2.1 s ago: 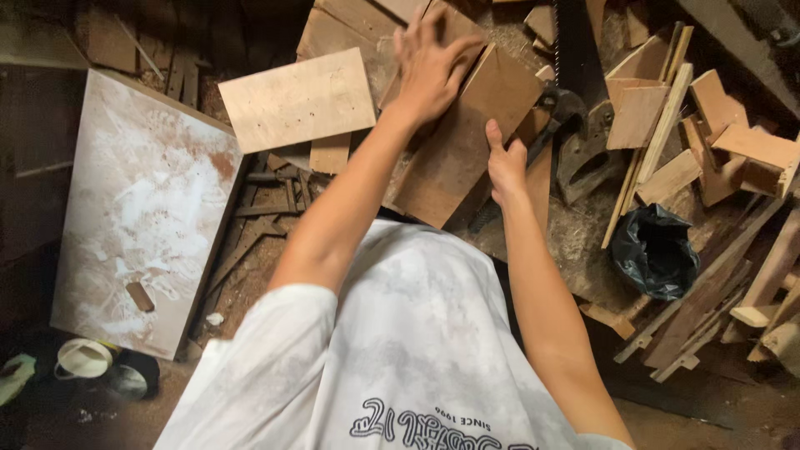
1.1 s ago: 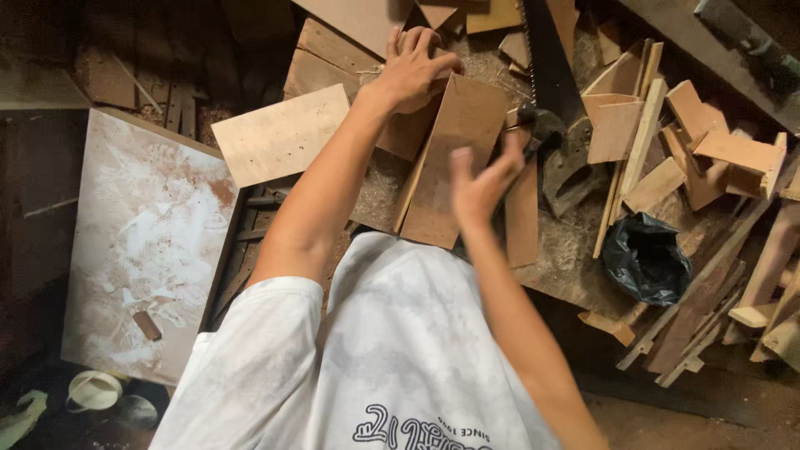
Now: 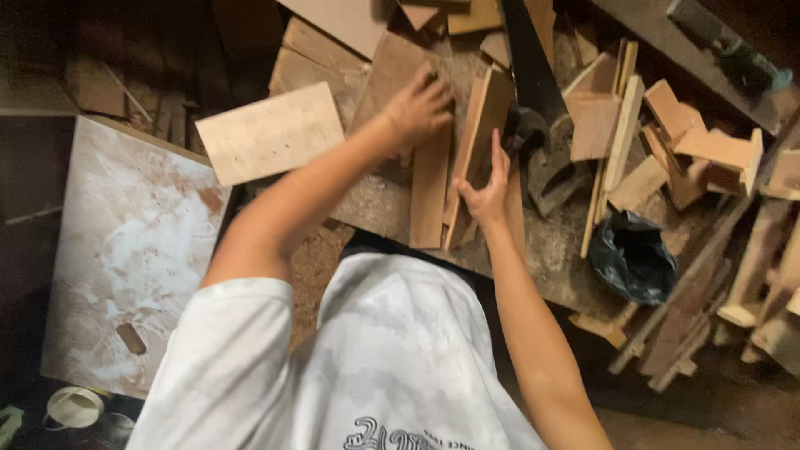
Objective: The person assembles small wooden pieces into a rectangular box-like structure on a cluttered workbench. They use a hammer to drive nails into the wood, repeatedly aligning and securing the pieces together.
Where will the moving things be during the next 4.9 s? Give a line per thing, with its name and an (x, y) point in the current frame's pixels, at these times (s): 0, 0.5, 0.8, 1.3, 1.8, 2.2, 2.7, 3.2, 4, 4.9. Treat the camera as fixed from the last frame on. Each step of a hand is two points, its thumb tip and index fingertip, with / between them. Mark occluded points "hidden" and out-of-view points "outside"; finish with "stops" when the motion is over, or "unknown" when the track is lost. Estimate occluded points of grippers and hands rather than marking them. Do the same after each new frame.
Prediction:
wide wooden board with attached side (box assembly): (480, 156) (483, 162) (469, 164) (466, 153) (453, 144) stops
narrow wooden side plank: (430, 181) (450, 200) (477, 163) (433, 129) (392, 85) (372, 75) (369, 71) (363, 72) (373, 91) (385, 71)
left hand: (409, 163)/(452, 111) (414, 172)/(432, 151) (452, 100)/(450, 83) (438, 63)/(443, 71) (426, 39)/(438, 46) (430, 43)/(442, 53) (437, 44)/(451, 55) (469, 85)/(451, 60) (470, 82)/(457, 55) (468, 77)/(455, 54)
right hand: (453, 182)/(498, 132) (458, 185)/(497, 134) (443, 192)/(479, 134) (436, 183)/(474, 122) (427, 175)/(464, 119) (426, 173)/(467, 117) (426, 174)/(467, 119) (425, 176)/(465, 121) (421, 174)/(466, 122) (418, 175)/(462, 124)

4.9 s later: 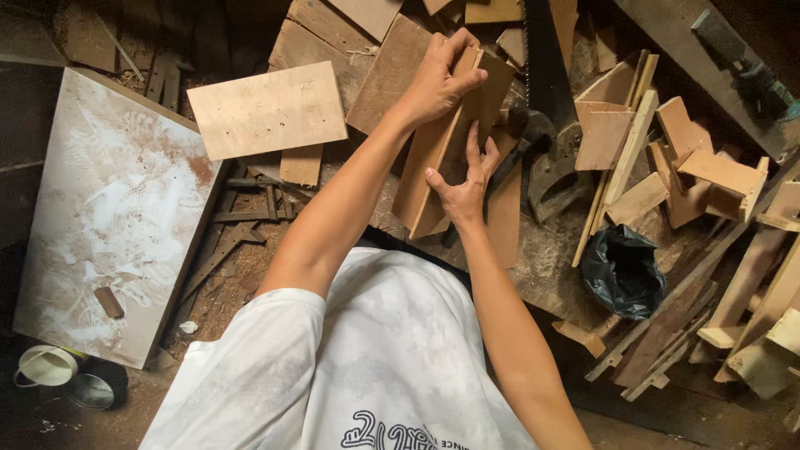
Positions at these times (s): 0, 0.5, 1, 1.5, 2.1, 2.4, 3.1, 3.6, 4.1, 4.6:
claw hammer with black handle: (510, 162) (510, 162) (510, 162) (510, 162) (510, 162) (502, 166) (515, 154) (504, 130) (533, 136) (500, 132)
wide wooden board with attached side (box assembly): (464, 143) (463, 161) (459, 163) (458, 166) (455, 171) (461, 170) (444, 150) (442, 149) (447, 147) (441, 157)
narrow wooden side plank: (426, 148) (422, 166) (420, 160) (418, 161) (414, 166) (418, 167) (407, 145) (408, 148) (409, 141) (413, 154)
left hand: (489, 76)/(477, 48) (495, 113)/(490, 74) (497, 116)/(489, 80) (495, 122)/(488, 85) (495, 124)/(485, 87) (493, 118)/(482, 81) (461, 74)/(451, 47) (462, 73)/(450, 49) (461, 73)/(453, 51) (467, 78)/(458, 54)
right hand: (424, 174)/(476, 125) (495, 117)/(521, 85) (496, 98)/(502, 90) (497, 101)/(502, 96) (499, 112)/(510, 96) (485, 165)/(524, 156) (501, 160)/(524, 136) (486, 140)/(516, 116) (507, 150)/(533, 135) (478, 147)/(509, 124)

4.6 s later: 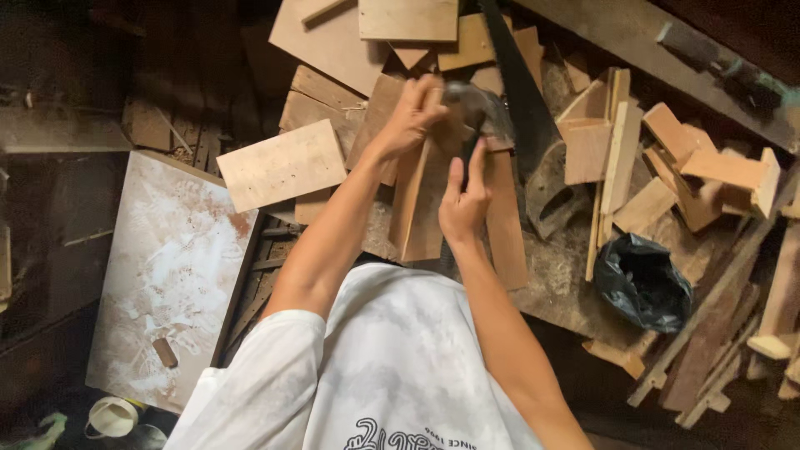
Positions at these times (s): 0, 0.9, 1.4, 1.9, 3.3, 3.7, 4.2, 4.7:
claw hammer with black handle: (470, 148) (476, 148) (491, 152) (482, 161) (476, 172) (472, 172) (474, 171) (483, 169)
left hand: (444, 108)/(435, 90) (439, 107)/(429, 87) (443, 118)/(430, 84) (446, 121)/(434, 97) (435, 127)/(419, 112) stops
right hand: (455, 164)/(480, 140) (463, 149)/(490, 128) (474, 152)/(481, 148) (474, 166)/(492, 143) (464, 177)/(488, 157) (464, 179)/(487, 157) (463, 182)/(491, 161) (469, 186)/(496, 171)

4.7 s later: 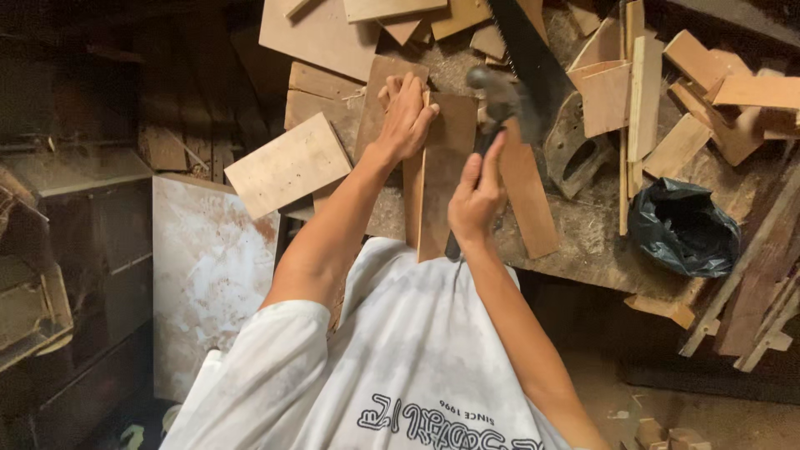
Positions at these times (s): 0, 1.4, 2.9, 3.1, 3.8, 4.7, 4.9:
claw hammer with black handle: (484, 143) (454, 159) (533, 164) (517, 160) stops
wide wooden board with attached side (box assembly): (445, 175) (433, 188) (454, 169) (459, 166) (464, 149) (455, 160) (452, 158)
narrow wooden side plank: (412, 177) (408, 191) (424, 167) (424, 168) (426, 159) (422, 152) (415, 158)
left hand: (435, 110)/(422, 98) (436, 116)/(422, 104) (448, 114)/(436, 88) (462, 114)/(442, 91) (466, 91)/(437, 80) (429, 106)/(423, 84) (428, 106)/(426, 83)
right hand: (473, 162)/(499, 143) (450, 171)/(469, 142) (520, 167)/(539, 156) (449, 173)/(505, 126) (429, 163)/(483, 98) (425, 166)/(481, 113) (420, 167)/(480, 111)

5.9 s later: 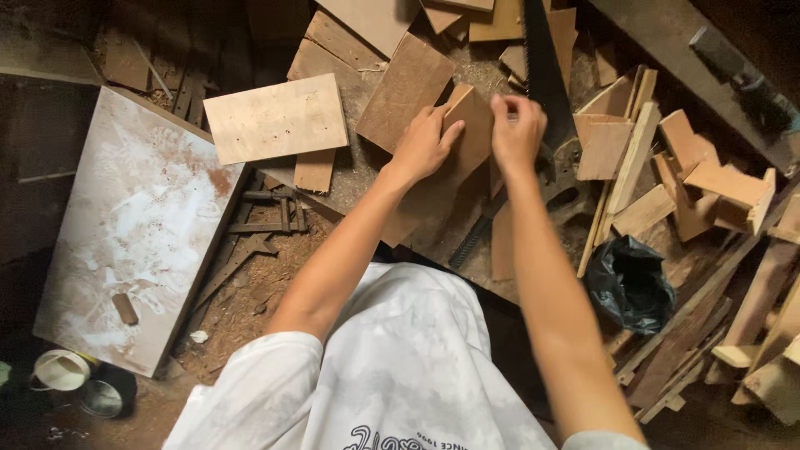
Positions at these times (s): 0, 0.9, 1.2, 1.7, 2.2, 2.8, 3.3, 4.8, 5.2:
wide wooden board with attached side (box assembly): (445, 169) (430, 146) (429, 151) (445, 176) (441, 159) (436, 152) (440, 154) (444, 146) (448, 146)
narrow wooden side plank: (422, 153) (408, 133) (407, 136) (415, 160) (415, 143) (412, 136) (417, 137) (423, 129) hidden
left hand: (461, 124)/(449, 104) (432, 156)/(396, 139) (428, 162)/(398, 138) (387, 188)/(386, 188) (393, 193)/(389, 171) (379, 213)/(382, 182) (378, 217)/(379, 186) (446, 207)/(410, 145) (472, 179)/(450, 113)
right hand: (495, 97)/(511, 96) (449, 54)/(452, 76) (446, 94)/(460, 89) (458, 126)/(458, 114) (456, 98)/(456, 88) (453, 93)/(455, 77) (456, 91)/(457, 79) (454, 94)/(461, 81) (499, 91)/(528, 69)

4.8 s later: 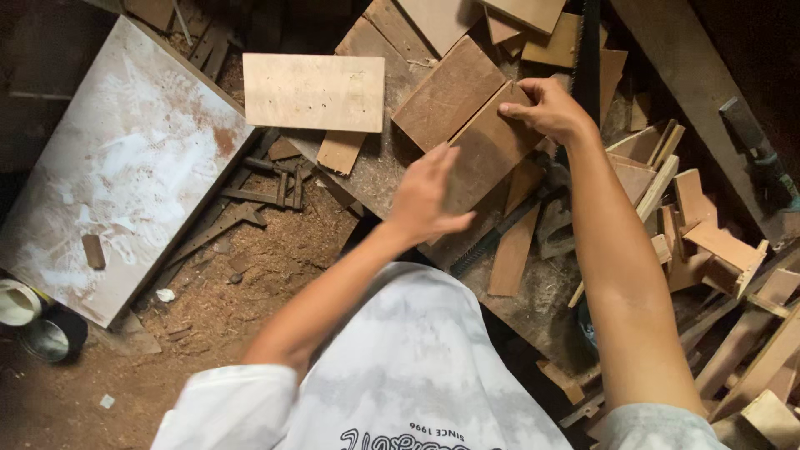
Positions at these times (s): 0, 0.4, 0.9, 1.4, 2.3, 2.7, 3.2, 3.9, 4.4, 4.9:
claw hammer with black handle: (514, 216) (514, 216) (529, 215) (567, 153) (560, 138) (563, 135) (571, 147) (560, 227) (549, 323) (549, 323)
wide wooden board with attached side (box assembly): (475, 156) (482, 157) (484, 167) (483, 163) (478, 160) (479, 161) (478, 161) (494, 159) (542, 191) (558, 210)
narrow wooden side plank: (459, 135) hidden hidden hidden (441, 167) (435, 170) (430, 175) (466, 142) (523, 159) (574, 180)
left hand: (471, 216)/(452, 147) (495, 194)/(494, 126) (494, 199)/(492, 130) (498, 195)/(494, 126) (500, 193)/(497, 124) (501, 193)/(498, 124) (496, 195)/(496, 126) (486, 201)/(505, 132) (524, 208)/(559, 192) (544, 214)/(528, 153)
right hand: (499, 109)/(506, 98) (541, 117)/(573, 102) (511, 203)/(531, 203) (544, 158)/(552, 160) (535, 127)/(551, 129) (539, 129)/(553, 133) (539, 133)/(553, 128) (538, 208)/(565, 210) (578, 171)/(600, 176) (613, 209)/(623, 170)

